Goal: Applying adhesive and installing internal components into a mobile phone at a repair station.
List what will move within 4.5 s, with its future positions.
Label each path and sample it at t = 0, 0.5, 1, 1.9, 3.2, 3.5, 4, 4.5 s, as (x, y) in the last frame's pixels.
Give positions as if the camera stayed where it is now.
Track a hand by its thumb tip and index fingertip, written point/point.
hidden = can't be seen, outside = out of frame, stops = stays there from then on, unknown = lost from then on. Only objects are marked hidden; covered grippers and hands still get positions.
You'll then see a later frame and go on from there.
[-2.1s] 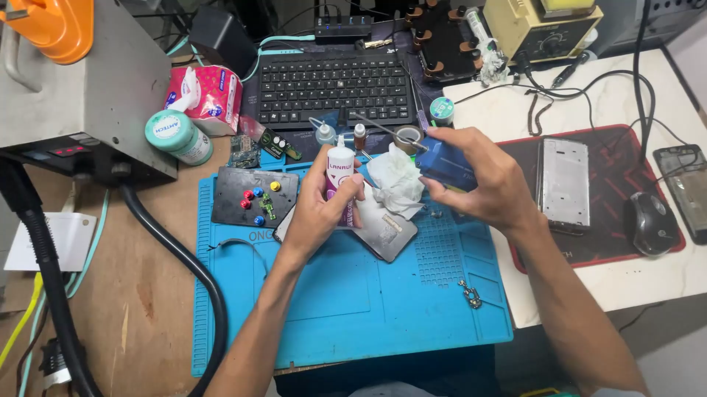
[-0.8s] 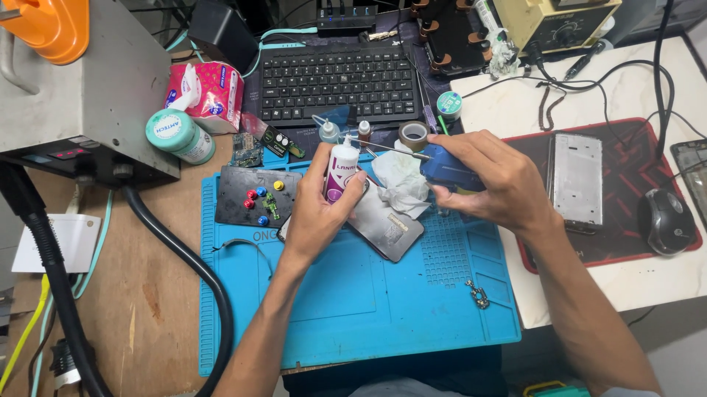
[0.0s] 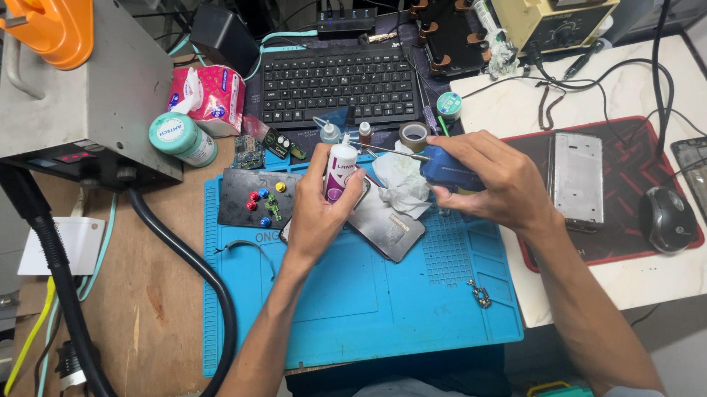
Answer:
white and purple glue tube: (340, 176) (346, 184) (340, 179) (337, 174) (344, 207) stops
left hand: (359, 177)/(352, 157) (367, 183)/(371, 163) (360, 179)/(363, 152) (355, 174)/(350, 150) (333, 168)/(358, 164) (331, 166)/(354, 160) (331, 166)/(358, 161) (326, 160)/(367, 154)

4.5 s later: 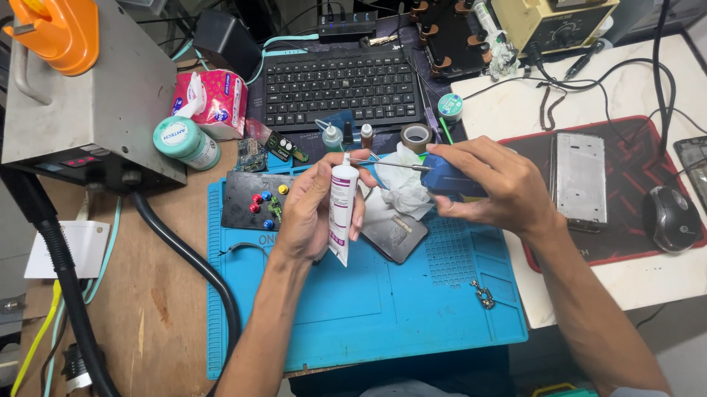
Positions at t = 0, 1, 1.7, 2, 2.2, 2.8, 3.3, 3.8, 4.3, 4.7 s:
white and purple glue tube: (342, 210) (347, 202) (348, 195) (346, 196) (349, 196) (353, 199) (357, 196) (350, 195) (344, 191) (345, 190)
left hand: (327, 161)/(367, 155) (331, 163)/(367, 143) (339, 171)/(361, 145) (341, 170)/(358, 143) (337, 168)/(364, 138) (340, 177)/(369, 138) (355, 184)/(364, 141) (371, 191)/(365, 140) stops

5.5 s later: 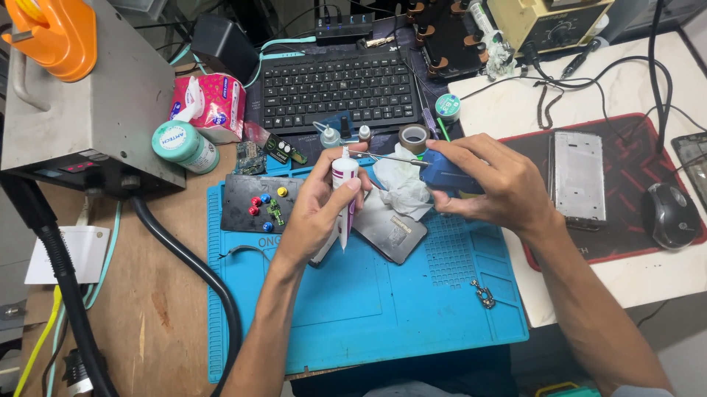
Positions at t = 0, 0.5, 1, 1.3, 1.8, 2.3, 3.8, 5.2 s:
white and purple glue tube: (345, 196) (344, 202) (329, 209) (328, 211) (337, 194) (343, 176) (339, 186) (339, 182)
left hand: (358, 182)/(364, 144) (356, 188)/(354, 135) (343, 209)/(336, 128) (342, 205)/(336, 144) (341, 176)/(337, 142) (341, 172)/(340, 128) (321, 165)/(342, 145) (319, 164)/(332, 144)

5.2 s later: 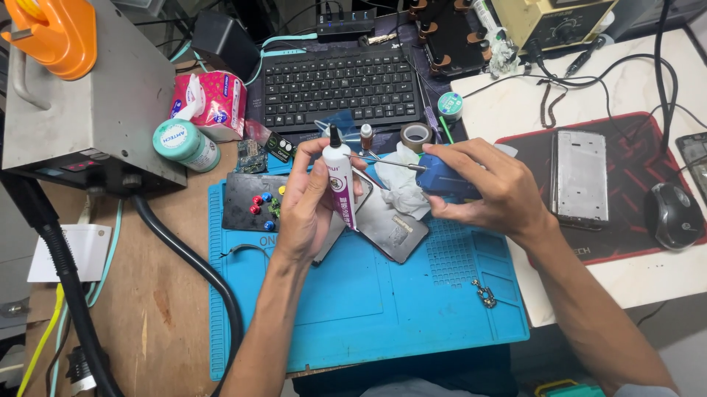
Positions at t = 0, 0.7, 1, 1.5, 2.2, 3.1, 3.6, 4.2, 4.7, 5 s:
white and purple glue tube: (340, 182) (342, 178) (339, 186) (341, 171) (340, 165) (328, 155) (332, 187) (331, 191) (332, 192) (337, 189)
blue rotary tool with metal rod: (450, 180) (447, 179) (448, 180) (451, 178) (447, 184) (446, 183) (456, 165) (451, 185) (449, 190) (456, 163)
left hand: (321, 164)/(333, 143) (320, 164)/(323, 147) (344, 176)/(331, 149) (322, 165)/(348, 137) (326, 166)/(344, 137) (328, 166)/(326, 128) (310, 161)/(345, 137) (313, 165)/(352, 159) (315, 164)/(352, 157) (319, 159)/(355, 151)
right hand: (424, 197)/(427, 153) (422, 195)/(424, 151) (421, 197)/(424, 150) (423, 198)/(429, 150) (422, 201)/(424, 157) (423, 200)/(423, 158) (429, 179)/(440, 130) (426, 201)/(427, 159) (427, 207)/(426, 168) (432, 176)/(439, 129)

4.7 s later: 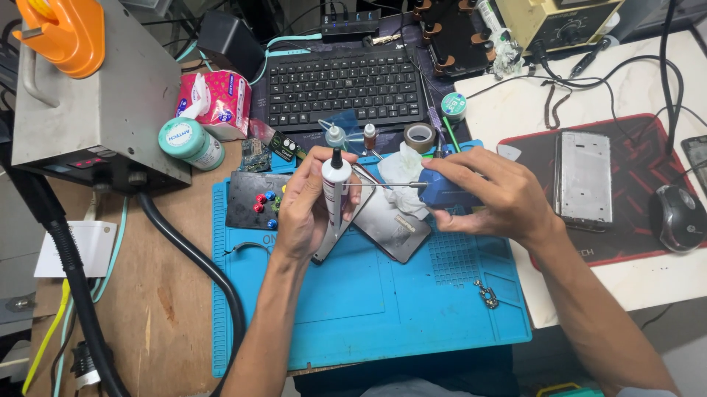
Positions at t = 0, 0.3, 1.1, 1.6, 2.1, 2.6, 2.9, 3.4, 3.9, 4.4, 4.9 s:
white and purple glue tube: (335, 191) (340, 188) (384, 185) (405, 188) (398, 183) (393, 185) (393, 184) (381, 177) (432, 151) (419, 166) (413, 177)
blue rotary tool with metal rod: (452, 190) (459, 163) (512, 138) (503, 148) (508, 157) stops
left hand: (318, 163)/(355, 156) (322, 158)/(359, 150) (400, 191)/(398, 154) (411, 200)/(404, 167) (405, 194)/(401, 161) (404, 196)/(405, 164) (400, 195)/(403, 165) (394, 188)/(383, 149) (359, 168)/(364, 143) (336, 187)/(316, 159) (335, 266)/(296, 208)
right hand: (429, 206)/(428, 168) (434, 176)/(442, 129) (487, 134)/(519, 110) (478, 141)/(510, 108) (426, 176)/(419, 170) (419, 174)/(424, 179) (422, 168)/(432, 188) (404, 207)/(415, 169) (421, 161)/(436, 132) (413, 166)/(408, 140) (367, 235)/(359, 189)

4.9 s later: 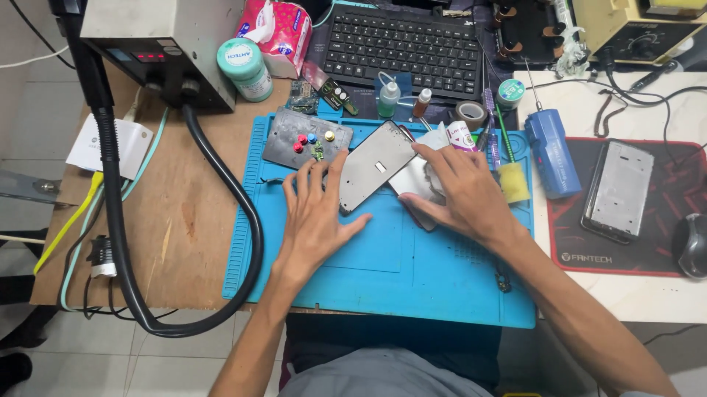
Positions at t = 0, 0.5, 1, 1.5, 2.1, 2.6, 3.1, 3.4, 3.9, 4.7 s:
black-edged phone midframe: (371, 167) (367, 167) (326, 147) (342, 141) (375, 91) (422, 134) (405, 121) (416, 118) (431, 125) (434, 130)
silver-backed phone display panel: (419, 189) (419, 189) (408, 170) (412, 170) (488, 142) (489, 140) (496, 112) (465, 137) (440, 136) (437, 131)
left hand: (367, 218)/(347, 151) (360, 205)/(340, 148) (320, 178)/(262, 120) (327, 164)/(277, 89) (341, 74)/(330, 7) (408, 93)/(424, 52) (391, 88)/(389, 54) (406, 93)/(398, 50) (430, 125)/(427, 58) (432, 131)/(431, 62)
right hand: (406, 194)/(412, 146) (408, 185)/(425, 154) (396, 200)/(428, 155) (401, 201)/(434, 152) (505, 150)/(474, 117) (511, 126)/(480, 106) (547, 105)/(504, 90) (476, 156)/(496, 89) (438, 179)/(454, 119) (440, 177)/(452, 121)

